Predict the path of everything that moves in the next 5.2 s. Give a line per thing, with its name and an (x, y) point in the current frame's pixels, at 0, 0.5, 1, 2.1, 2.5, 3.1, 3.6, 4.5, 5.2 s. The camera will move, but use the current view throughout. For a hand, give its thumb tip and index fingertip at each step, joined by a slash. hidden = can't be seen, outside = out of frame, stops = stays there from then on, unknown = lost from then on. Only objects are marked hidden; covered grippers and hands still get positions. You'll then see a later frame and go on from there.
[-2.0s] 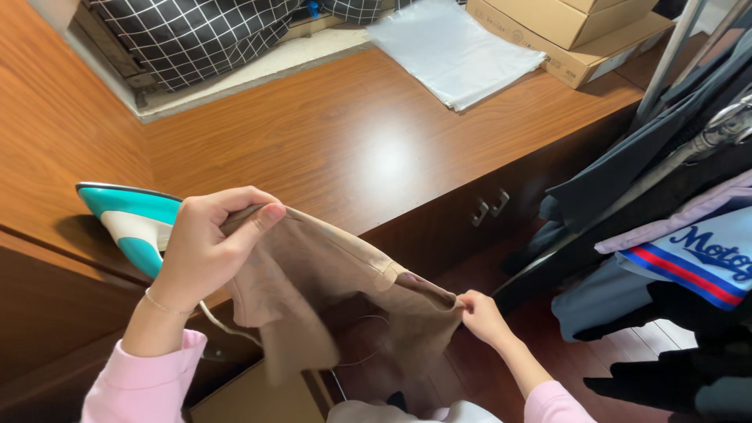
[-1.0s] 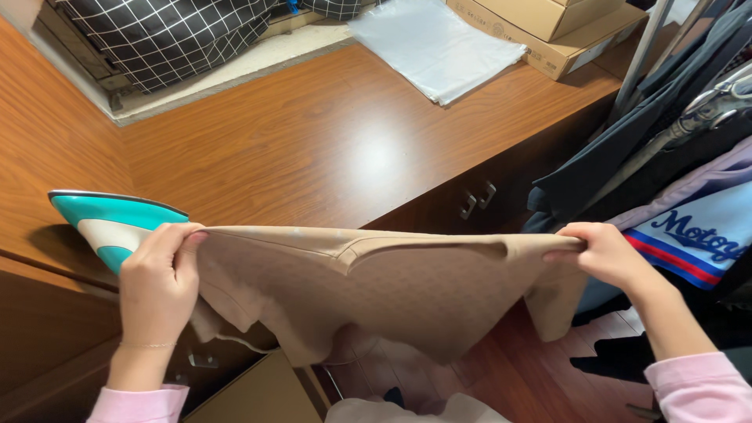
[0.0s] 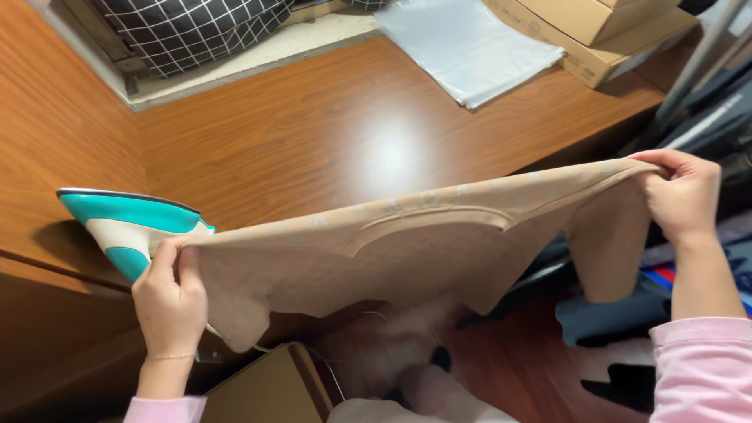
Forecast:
beige patterned T-shirt: (405, 264) (411, 208) (389, 158) (364, 149) (365, 165) (376, 164) (379, 149) (378, 134) (378, 134)
left hand: (186, 248)/(196, 247) (224, 128)/(222, 144) (204, 55)/(198, 69) (215, 132)/(209, 145) (176, 155)/(168, 169) (186, 176)/(176, 191) (185, 187)/(172, 174) (329, 231)/(306, 210) (296, 270)/(296, 258)
right hand: (636, 171)/(630, 159) (582, 47)/(583, 37) outside (438, 39)/(445, 45) (481, 39)/(490, 43) (386, 134)/(379, 129) (390, 140)/(384, 126) (402, 196)/(392, 180) (458, 186)/(465, 170)

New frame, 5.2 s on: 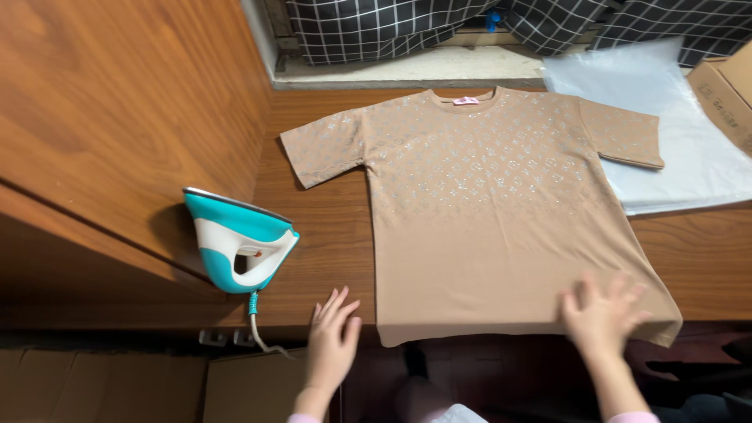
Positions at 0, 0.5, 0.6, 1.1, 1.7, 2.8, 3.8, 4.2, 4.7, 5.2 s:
teal and white iron: (239, 239) (244, 243) (244, 245) (307, 181) (343, 151) (281, 135) (306, 158) (322, 152) (313, 158) (371, 227)
left hand: (355, 318)/(360, 304) (246, 300)/(221, 283) (253, 291)/(223, 277) (298, 171)/(294, 193) (345, 114)/(333, 128) (306, 91)/(316, 127) (288, 178)/(286, 154) (291, 181)/(288, 158) (288, 183)/(287, 156) (337, 201)/(328, 182)
right hand: (566, 296)/(582, 281) (409, 215)/(407, 200) (399, 200)/(396, 186) (385, 167)/(386, 149) (386, 165)/(386, 147) (334, 133)/(342, 108) (299, 138)/(308, 141) (313, 122)/(330, 128) (314, 134)/(319, 150) (370, 227)/(375, 222)

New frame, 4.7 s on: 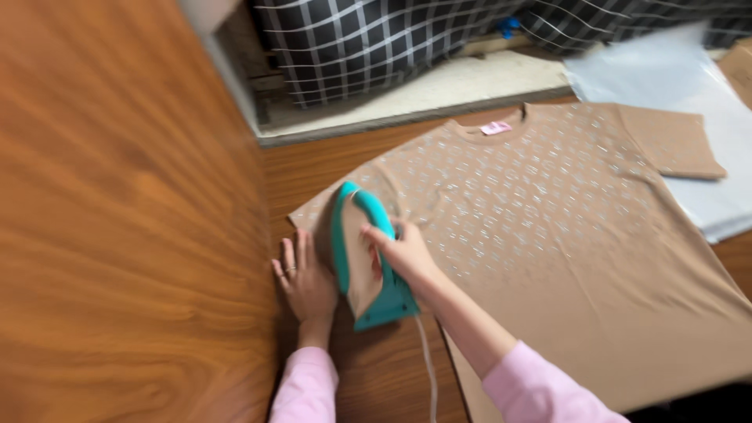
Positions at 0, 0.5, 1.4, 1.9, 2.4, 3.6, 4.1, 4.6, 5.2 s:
teal and white iron: (369, 258) (478, 372) outside (567, 249) (440, 205) (598, 166) (622, 162) (629, 163) (618, 160)
left hand: (317, 265)/(310, 233) (393, 289)/(376, 265) (449, 309)/(433, 284) (413, 237)/(400, 215) (410, 233)/(399, 207) (408, 236)/(401, 214) (403, 238)/(395, 218) (623, 133)/(594, 128) (637, 125)/(623, 140)
right hand: (361, 225)/(367, 239) (496, 374)/(485, 347) outside (575, 237)/(568, 208) (438, 178)/(437, 185) (620, 131)/(608, 141) (648, 122)/(639, 127) (674, 144)/(653, 151) (658, 173)/(646, 163)

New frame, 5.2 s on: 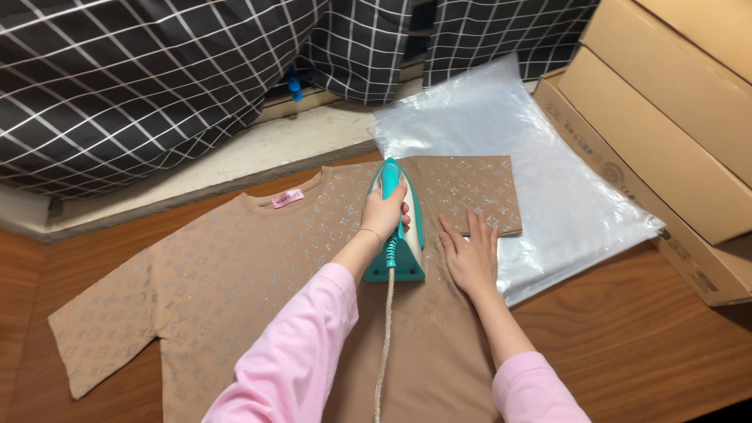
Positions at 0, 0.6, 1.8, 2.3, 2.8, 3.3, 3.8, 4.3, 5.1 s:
beige patterned T-shirt: (323, 323) (323, 323) (323, 323) (323, 323) (323, 323) (323, 323) (323, 323) (309, 332) (298, 332)
teal and white iron: (394, 223) (310, 248) (170, 311) (167, 312) (182, 405) (211, 398) (319, 364) (341, 359) (336, 357)
left hand: (408, 184)/(404, 199) (312, 210)/(313, 222) (114, 307)/(134, 304) (151, 351)/(144, 327) (147, 351)/(146, 326) (155, 350)/(146, 326) (151, 351)/(147, 327) (170, 363)/(165, 376) (141, 371)/(132, 386)
right hand: (442, 232)/(441, 218) (440, 233)/(438, 218) (426, 226)/(431, 219) (49, 325)/(114, 297) (111, 422)/(129, 413) (148, 422)/(180, 388) (284, 364)/(291, 367) (309, 358)/(315, 357) (317, 358)/(322, 363)

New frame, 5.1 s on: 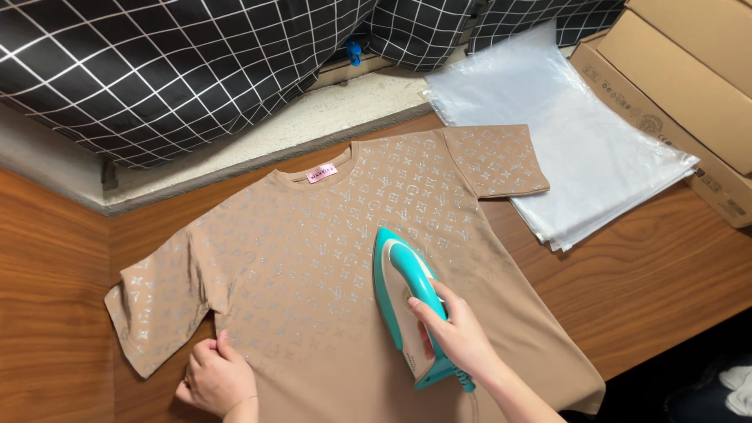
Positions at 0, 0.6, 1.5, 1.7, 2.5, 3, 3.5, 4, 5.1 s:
teal and white iron: (411, 308) (496, 282) (492, 280) (493, 283) (327, 359) (275, 391) (321, 349) (498, 221) (553, 167)
left hand: (223, 333)/(217, 347) (223, 331)/(217, 346) (531, 261)/(527, 272) (530, 262)/(527, 279) (319, 348)/(329, 374) (254, 385)/(265, 410) (329, 332)/(341, 340) (496, 205)/(499, 197) (413, 219)/(394, 202)
right hand: (410, 300)/(411, 306) (506, 267)/(500, 272) (549, 305)/(530, 299) (544, 304)/(528, 293) (535, 290)/(529, 286) (535, 288)/(530, 283) (514, 293)/(513, 287) (505, 234)/(499, 216) (572, 144)/(572, 146)

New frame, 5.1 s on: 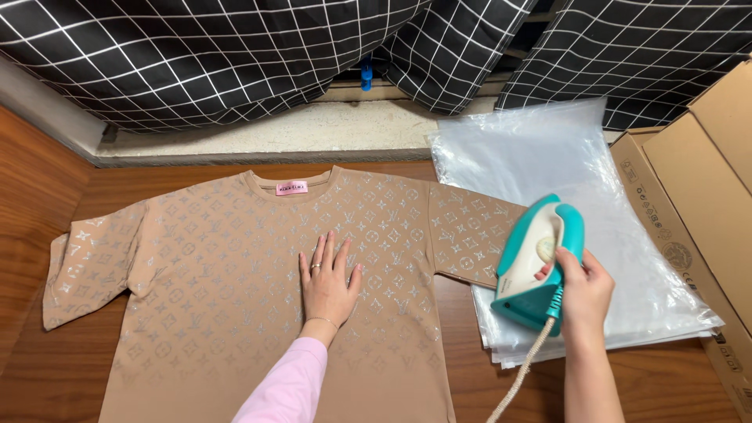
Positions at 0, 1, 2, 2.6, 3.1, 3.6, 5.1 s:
teal and white iron: (538, 264) (498, 247) (483, 304) outside outside outside outside
left hand: (359, 266)/(347, 242) (532, 264)/(517, 237) (525, 382)/(516, 323) outside outside outside outside
right hand: (557, 250)/(557, 253) (541, 211)/(526, 208) (526, 308)/(509, 316) outside outside outside outside

